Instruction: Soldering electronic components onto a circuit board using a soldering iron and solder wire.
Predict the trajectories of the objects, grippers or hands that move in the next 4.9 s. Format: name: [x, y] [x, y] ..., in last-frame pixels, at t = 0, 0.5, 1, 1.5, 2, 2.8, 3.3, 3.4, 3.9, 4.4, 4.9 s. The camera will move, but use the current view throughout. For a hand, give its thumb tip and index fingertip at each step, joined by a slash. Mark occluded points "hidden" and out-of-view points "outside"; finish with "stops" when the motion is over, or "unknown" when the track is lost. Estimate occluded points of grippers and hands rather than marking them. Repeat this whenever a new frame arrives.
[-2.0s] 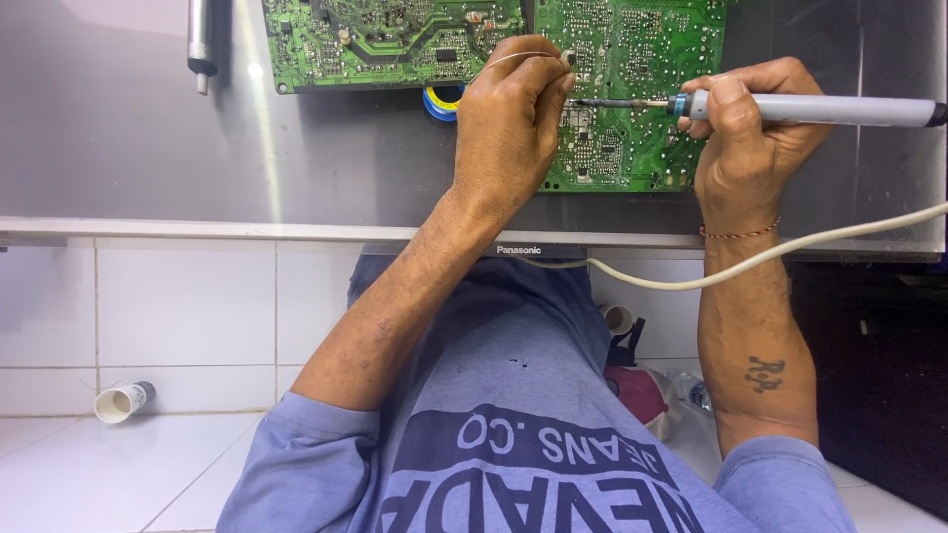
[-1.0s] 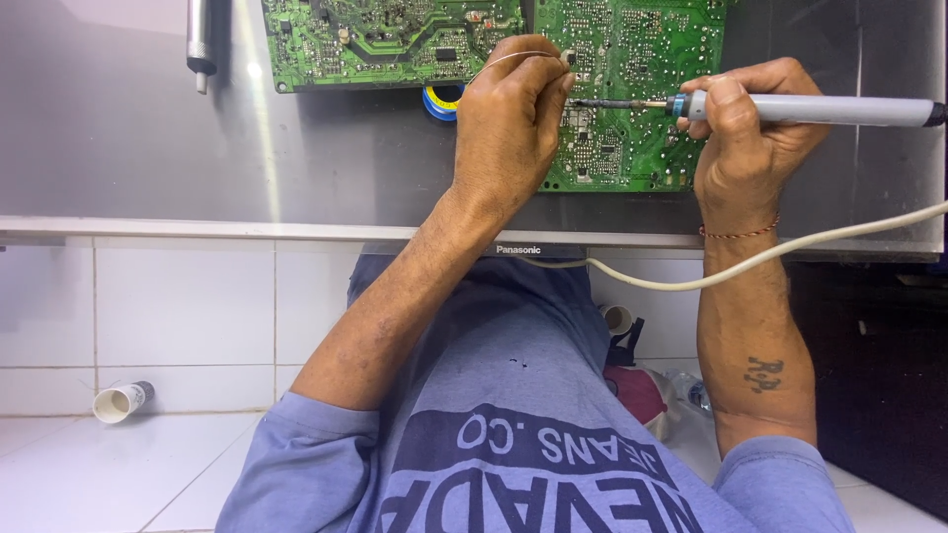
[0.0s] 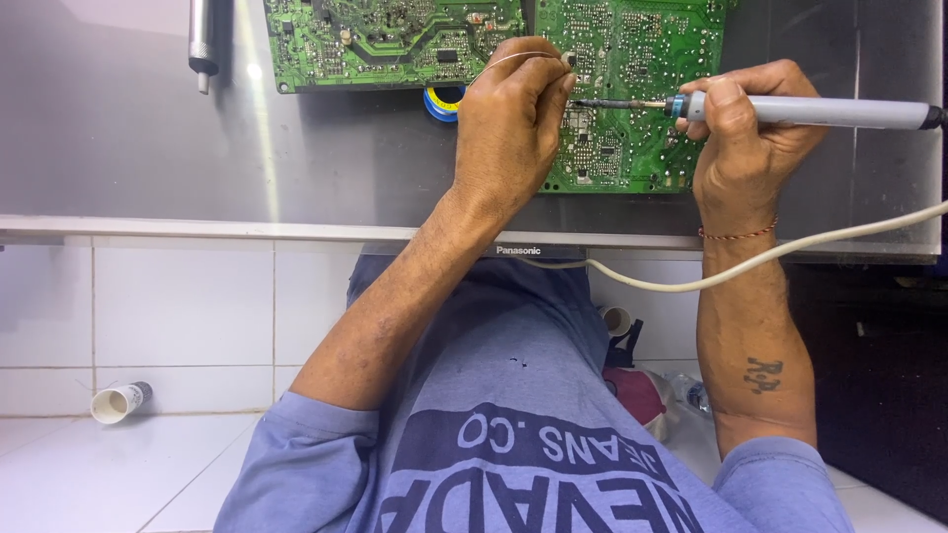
grey soldering iron: [767, 110] [777, 109] [797, 92] [800, 93] [807, 44] [777, 62] [777, 67] stops
left hand: [567, 74]/[564, 78] [567, 69]/[563, 74] [580, 69]/[574, 66] [577, 66]/[573, 70] [585, 63]/[579, 64] [572, 57]/[570, 55] [574, 58]/[569, 53] [576, 60]/[572, 51] stops
right hand: [720, 81]/[713, 94] [730, 78]/[724, 93] [749, 66]/[741, 75] [745, 69]/[738, 77] [755, 37]/[752, 42] [716, 42]/[713, 55] [717, 49]/[718, 62] [715, 49]/[716, 62] [712, 54]/[708, 63] stops

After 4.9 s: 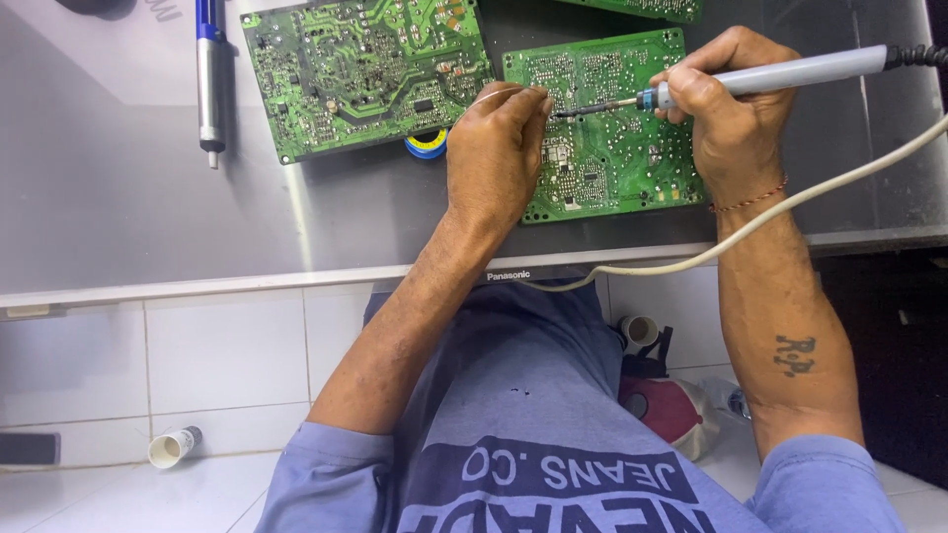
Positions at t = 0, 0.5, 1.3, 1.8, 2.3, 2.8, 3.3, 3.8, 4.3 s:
grey soldering iron: [736, 83] [736, 83] [737, 83] [737, 83] [738, 84] [747, 83] [811, 83] [795, 186] [751, 209]
thin solder wire strand: [498, 92] [498, 89] [499, 89] [496, 87] [494, 88] [482, 90] [469, 100] [492, 164] [502, 154]
square green circuit board: [601, 126] [601, 126] [601, 126] [601, 126] [601, 126] [601, 126] [601, 126] [617, 138] [622, 137]
left hand: [548, 101]/[545, 92] [545, 99]/[545, 94] [549, 100]/[547, 99] [546, 98]/[544, 96] [545, 99]/[544, 96] [546, 97]/[542, 90] [539, 108]/[541, 119] [544, 199]/[548, 200] [565, 191]/[567, 198]
right hand: [676, 73]/[676, 84] [675, 73]/[677, 85] [675, 73]/[680, 86] [677, 75]/[682, 89] [677, 73]/[682, 87] [692, 73]/[691, 79] [765, 48]/[757, 45] [756, 170]/[796, 110] [699, 192]/[752, 139]

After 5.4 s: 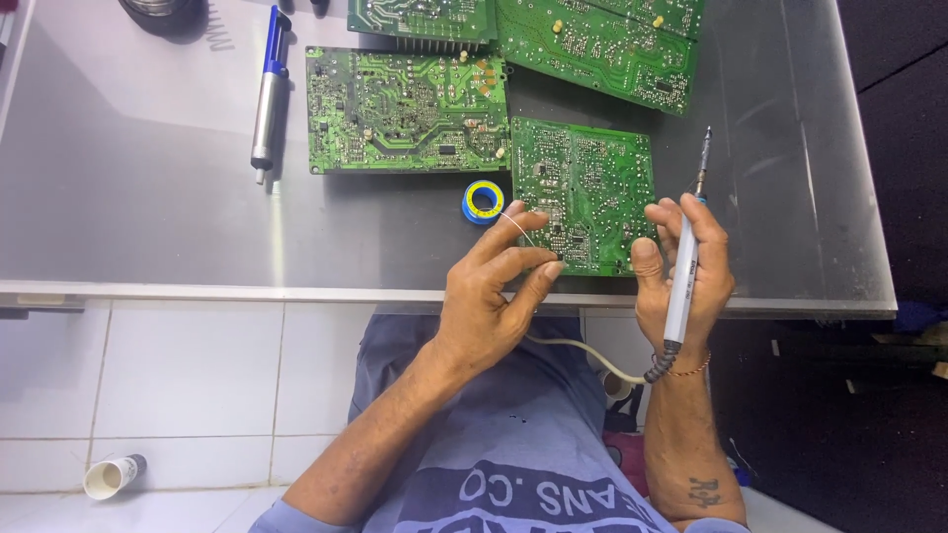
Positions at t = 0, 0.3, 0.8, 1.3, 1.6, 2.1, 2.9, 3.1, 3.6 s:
grey soldering iron: [687, 255] [680, 248] [786, 266] [726, 297] [571, 292] [539, 304] [690, 272] [706, 239] [675, 213]
blue and yellow solder spool: [483, 201] [483, 201] [467, 200] [430, 206] [424, 216] [415, 221] [421, 245] [414, 255] [389, 229]
thin solder wire strand: [518, 228] [508, 219] [415, 190] [452, 245] [463, 256] [450, 267] [529, 251] [537, 238] [515, 213]
left hand: [553, 266]/[556, 262] [539, 255]/[544, 250] [437, 234]/[447, 234] [482, 283]/[483, 276] [502, 304]/[507, 295] [419, 225]/[417, 194] [415, 231]/[436, 223] [388, 241]/[431, 238] [368, 218]/[399, 217]
right hand: [639, 242]/[683, 201] [633, 240]/[675, 195] [765, 253]/[801, 216] [713, 301]/[720, 260] [495, 312]/[534, 273] [479, 307]/[501, 295] [632, 266]/[643, 270] [652, 234]/[657, 241] [627, 213]/[635, 212]

